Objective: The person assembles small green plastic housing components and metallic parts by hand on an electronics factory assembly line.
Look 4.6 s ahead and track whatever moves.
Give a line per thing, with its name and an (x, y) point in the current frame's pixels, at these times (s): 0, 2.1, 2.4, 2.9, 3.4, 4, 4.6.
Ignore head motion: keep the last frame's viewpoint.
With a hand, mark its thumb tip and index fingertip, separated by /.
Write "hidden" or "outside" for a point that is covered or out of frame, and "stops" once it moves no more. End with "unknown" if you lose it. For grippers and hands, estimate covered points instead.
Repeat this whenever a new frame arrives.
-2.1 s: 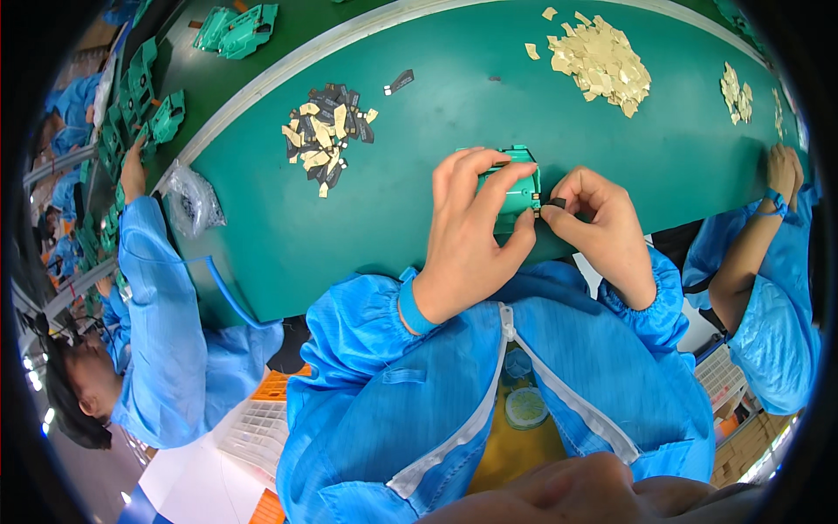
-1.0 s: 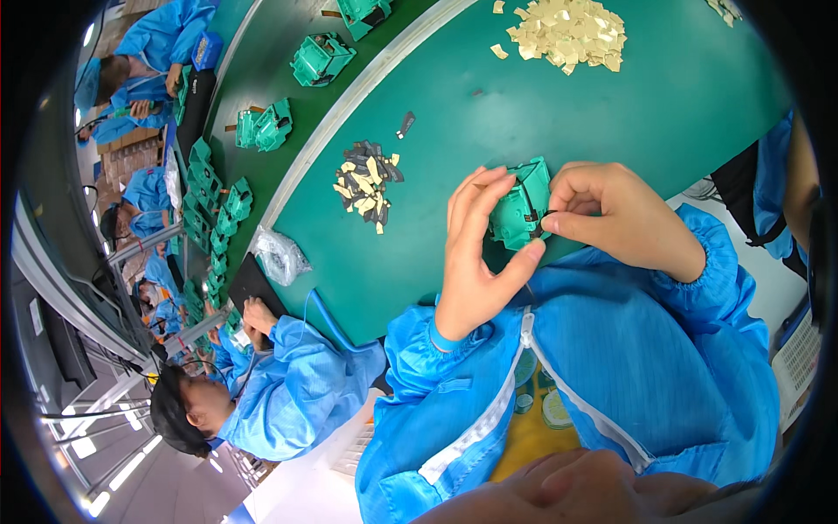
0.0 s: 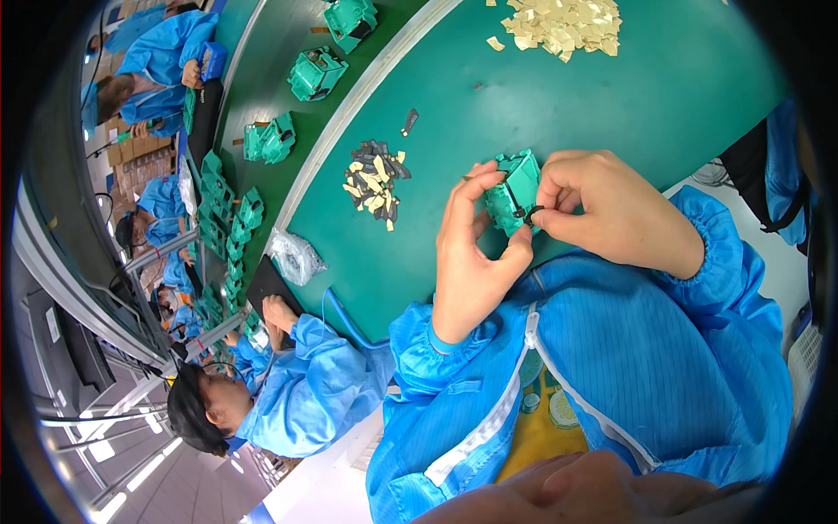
green plastic housing: (513, 193) (515, 199) (509, 200) (499, 204) (492, 208) (488, 220) (474, 233)
black adhesive strip: (533, 214) (537, 216) (529, 217) (523, 215) stops
right hand: (546, 222)/(556, 215) (547, 219)/(565, 214) (537, 208)/(552, 190) (530, 207)/(544, 189) (527, 210)/(543, 191) (533, 218)/(548, 201) (533, 210)/(548, 191)

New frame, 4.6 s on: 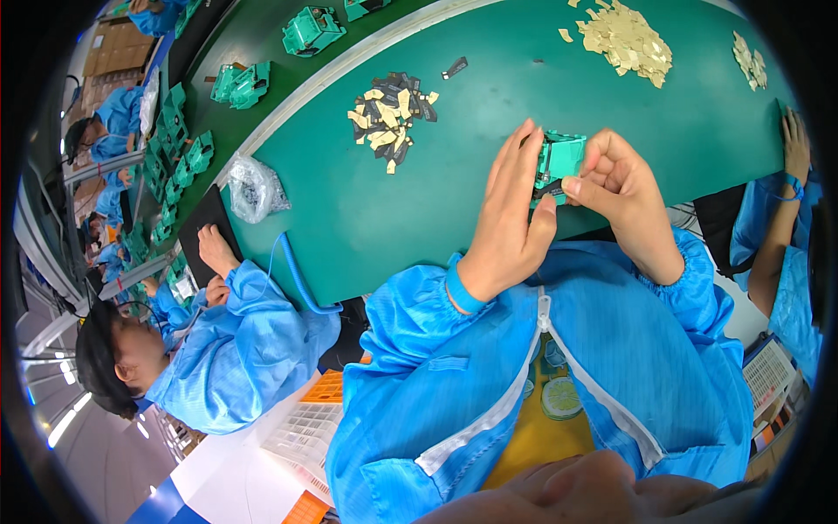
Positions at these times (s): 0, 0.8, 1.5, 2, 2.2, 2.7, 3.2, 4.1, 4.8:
green plastic housing: (559, 168) (395, 417) (475, 292) outside outside stops
black adhesive strip: (553, 190) (530, 238) hidden hidden hidden hidden hidden hidden hidden
black adhesive strip: (456, 67) (456, 67) (456, 67) (456, 67) (459, 69) outside (582, 18) stops
right hand: (568, 182)/(587, 169) (550, 240)/(573, 221) (573, 141)/(583, 100) outside (480, 58)/(469, 41) (560, 9)/outside (591, 26)/(588, 14) (593, 44)/(591, 42) (592, 41)/(591, 38)

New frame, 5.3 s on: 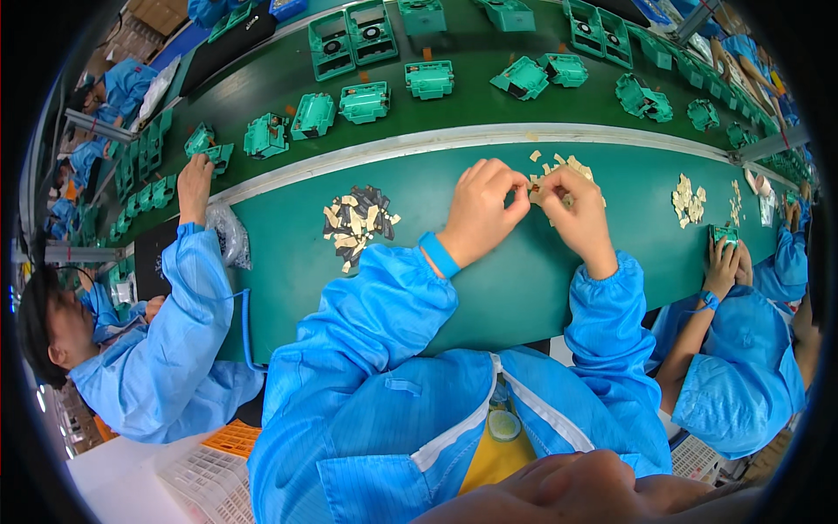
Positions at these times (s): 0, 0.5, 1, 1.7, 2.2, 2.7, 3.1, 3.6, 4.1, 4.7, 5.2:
black adhesive strip: (530, 186) (582, 150) (557, 165) (559, 178) (556, 177) (563, 183) (570, 180) (580, 176) (598, 185) (676, 154) (664, 138)
left hand: (520, 189)/(521, 183) (545, 177)/(543, 176) (541, 173)/(544, 159) (547, 182)/(546, 175) (546, 184)/(545, 180) (549, 188)/(550, 185) (547, 176)/(545, 172) (556, 189)/(563, 173) (557, 192)/(570, 174) (557, 211)/(543, 168) (585, 186)/(556, 142)
right hand: (548, 191)/(548, 190) (589, 159)/(583, 156) (565, 172)/(562, 169) (558, 179)/(559, 174) (558, 185)/(563, 179) (563, 189)/(566, 186) (591, 175)/(595, 174) (572, 169)/(577, 189) (573, 183)/(574, 195) (655, 153)/(651, 149) (629, 145)/(643, 141)

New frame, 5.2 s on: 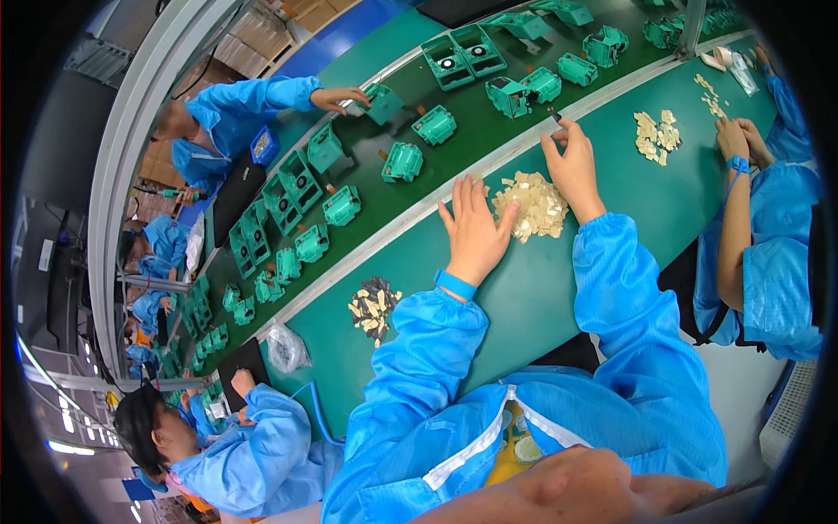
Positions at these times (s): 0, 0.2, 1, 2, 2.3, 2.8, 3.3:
black adhesive strip: (554, 114) (555, 115) (563, 113) (609, 100) (598, 98) hidden hidden
left hand: (514, 207)/(476, 183) (525, 209)/(493, 179) (488, 173)/(482, 168) (486, 163)/(482, 167) (509, 187)/(503, 168) (553, 322)/(539, 287) (551, 335)/(543, 301)
right hand: (542, 139)/(558, 123) (544, 138)/(559, 122) (552, 132)/(564, 118) (583, 118)/(603, 109) (578, 119)/(595, 106) (530, 107)/(540, 74) (499, 98)/(497, 70)

